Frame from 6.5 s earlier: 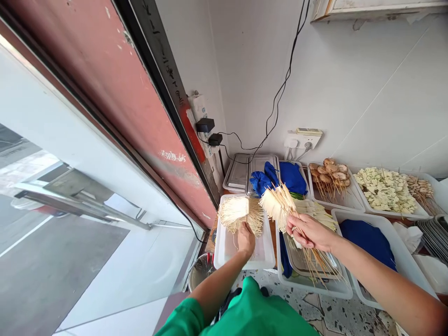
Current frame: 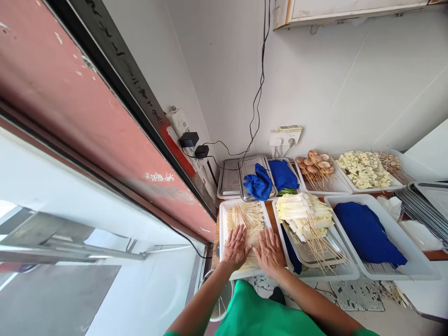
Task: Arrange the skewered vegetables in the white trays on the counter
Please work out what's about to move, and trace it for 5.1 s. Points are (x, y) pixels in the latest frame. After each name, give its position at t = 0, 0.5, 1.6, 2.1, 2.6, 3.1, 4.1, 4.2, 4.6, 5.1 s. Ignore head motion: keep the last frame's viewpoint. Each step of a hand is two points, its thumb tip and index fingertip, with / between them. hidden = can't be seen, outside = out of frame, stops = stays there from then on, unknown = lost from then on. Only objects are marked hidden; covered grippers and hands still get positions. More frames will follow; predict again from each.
bright blue cloth: (258, 183) (258, 182) (256, 197) (244, 209) (246, 235) (243, 237) (239, 235) stops
dark blue cloth: (367, 233) (367, 233) (367, 233) (367, 233) (367, 233) (367, 233) (357, 229) (356, 229) (355, 222) (352, 225)
left hand: (251, 245)/(247, 228) (255, 237)/(251, 221) (223, 179)/(229, 179) (208, 241)/(219, 229) (231, 284)/(233, 262) (244, 235)/(242, 219) unknown
right hand: (256, 248)/(259, 231) (254, 196)/(256, 194) (275, 176)/(276, 178) (284, 228)/(270, 224) (279, 272)/(267, 256) (271, 275)/(267, 258) (376, 262)/(366, 255) (373, 260)/(370, 263) (384, 224)/(383, 230) (384, 253)/(382, 255)

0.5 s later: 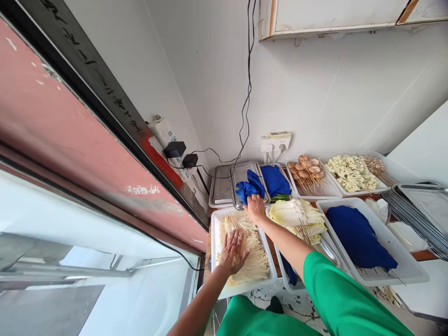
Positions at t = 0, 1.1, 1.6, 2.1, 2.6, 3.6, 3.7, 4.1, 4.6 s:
bright blue cloth: (250, 189) (246, 208) (235, 220) (238, 246) (236, 249) (232, 246) stops
dark blue cloth: (358, 238) (358, 238) (358, 238) (358, 238) (358, 238) (350, 232) (349, 233) (347, 226) (344, 229)
left hand: (248, 248)/(244, 230) (210, 192)/(217, 191) (197, 258)/(209, 243) (223, 302)/(225, 277) (236, 247)/(234, 230) unknown
right hand: (246, 204)/(248, 202) (265, 185)/(266, 187) (276, 239)/(262, 235) (274, 285)/(261, 267) (266, 289)/(261, 270) (368, 266)/(358, 259) (365, 264)/(363, 267) (373, 226)/(372, 233) (375, 256)/(373, 259)

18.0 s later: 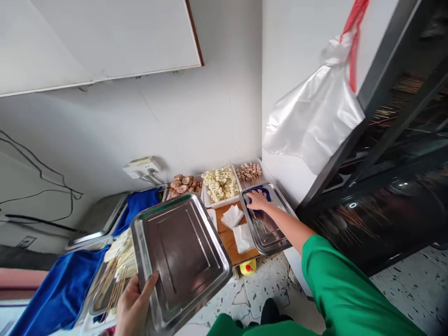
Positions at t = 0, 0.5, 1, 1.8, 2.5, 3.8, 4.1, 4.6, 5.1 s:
dark blue cloth: (259, 195) (251, 203) (287, 248) (287, 209) (299, 220) (143, 170) (139, 174) (177, 191) (177, 191)
stainless steel tray: hidden (225, 274) (232, 269) (256, 235) (268, 216) (257, 207) stops
right hand: (249, 203)/(247, 195) (248, 210)/(244, 204) (275, 252)/(272, 249) (277, 198)/(279, 200) (294, 216)/(283, 203) (187, 151)/(185, 151) (173, 155)/(177, 158) (192, 172)/(191, 170) (185, 224)/(186, 229)

